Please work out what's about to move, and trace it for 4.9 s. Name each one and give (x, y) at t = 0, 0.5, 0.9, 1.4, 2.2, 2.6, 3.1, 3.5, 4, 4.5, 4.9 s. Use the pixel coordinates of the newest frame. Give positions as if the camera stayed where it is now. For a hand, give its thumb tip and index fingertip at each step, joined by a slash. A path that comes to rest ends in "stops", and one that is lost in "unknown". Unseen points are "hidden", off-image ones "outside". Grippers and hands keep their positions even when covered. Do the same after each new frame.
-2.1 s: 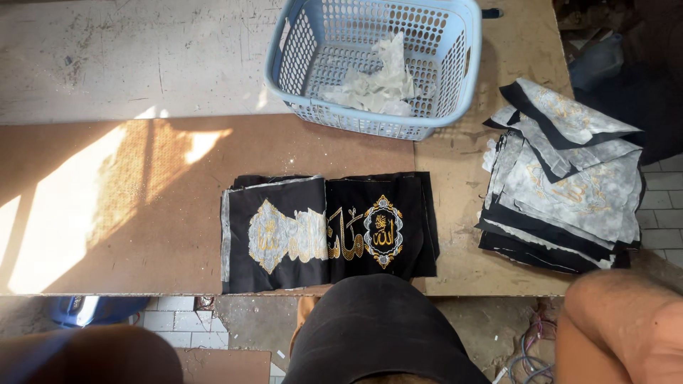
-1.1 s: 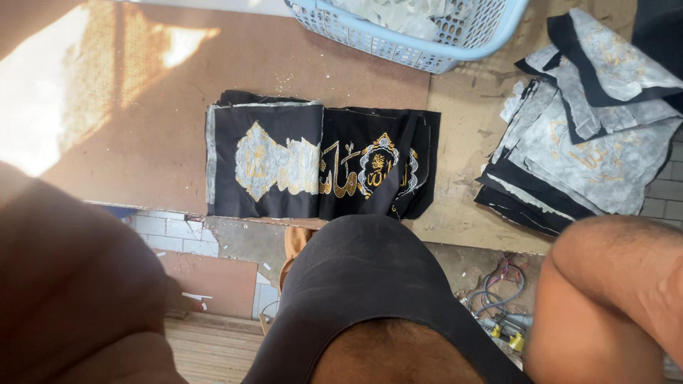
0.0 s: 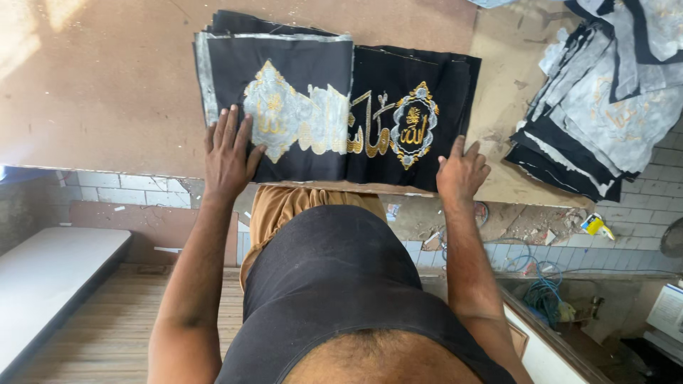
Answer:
black cloth with gold embroidered calligraphy: (282, 109) (307, 108) (309, 104) (308, 96) (327, 89) (367, 83) (409, 113) (411, 115) (422, 110) stops
left hand: (263, 146)/(245, 116) (246, 137)/(241, 114) (238, 138)/(238, 126) (243, 134)/(241, 125) (299, 120)/(276, 96) (369, 119)/(367, 81) (456, 142)/(473, 101) (419, 136)/(424, 115) (237, 171)/(219, 147) (250, 169)/(225, 138) (249, 164)/(230, 138)
right hand: (436, 155)/(455, 135) (284, 185)/(284, 161) (286, 173)/(291, 163) (303, 150)/(307, 147) (341, 153)/(340, 150) (473, 119)/(502, 105) (474, 111)/(478, 106) (435, 134)/(437, 123) (365, 153)/(366, 135) (259, 155)/(260, 149) (259, 152)/(269, 148)

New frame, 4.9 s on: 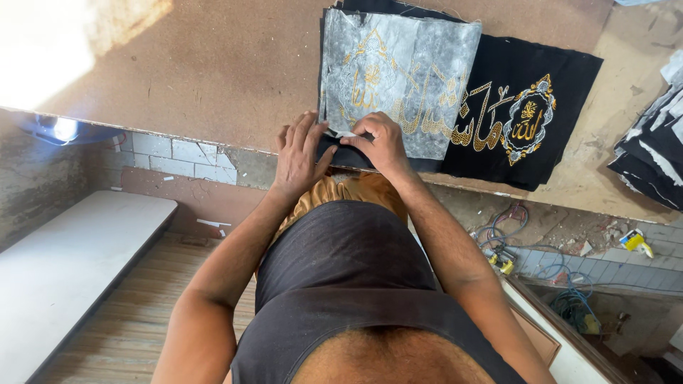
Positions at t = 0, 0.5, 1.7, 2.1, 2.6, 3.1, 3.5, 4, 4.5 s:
torn white backing scrap: hidden hidden hidden (344, 110) (337, 92) (347, 83) stops
crumpled wad of white backing: hidden hidden hidden hidden hidden (398, 133) (399, 144) (470, 153) (384, 149)
left hand: (333, 150)/(321, 122) (335, 151)/(332, 138) (341, 152)/(335, 142) (345, 144)/(332, 144) (344, 134)/(344, 116) (355, 140)/(349, 101) (371, 132)/(356, 99) (372, 132)/(358, 99) (379, 143)/(357, 96)
right hand: (345, 139)/(356, 136) (354, 122)/(358, 123) (349, 136)/(358, 129) (361, 112)/(368, 111) (354, 143)/(376, 134) (391, 132)/(403, 136) (399, 148)/(410, 145) (467, 153)/(477, 150) (390, 143)/(390, 127)

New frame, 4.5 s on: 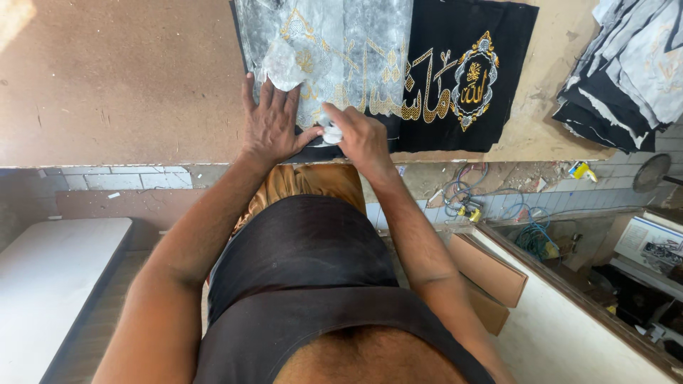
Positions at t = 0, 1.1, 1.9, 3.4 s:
crumpled wad of white backing: (332, 133) (330, 30) (286, 41) outside
left hand: (325, 128)/(293, 80) (334, 116)/(317, 112) (334, 116)/(317, 110) (360, 19)/outside
right hand: (337, 127)/(334, 110) (330, 23)/(314, 7) (294, 41)/(304, 15) outside

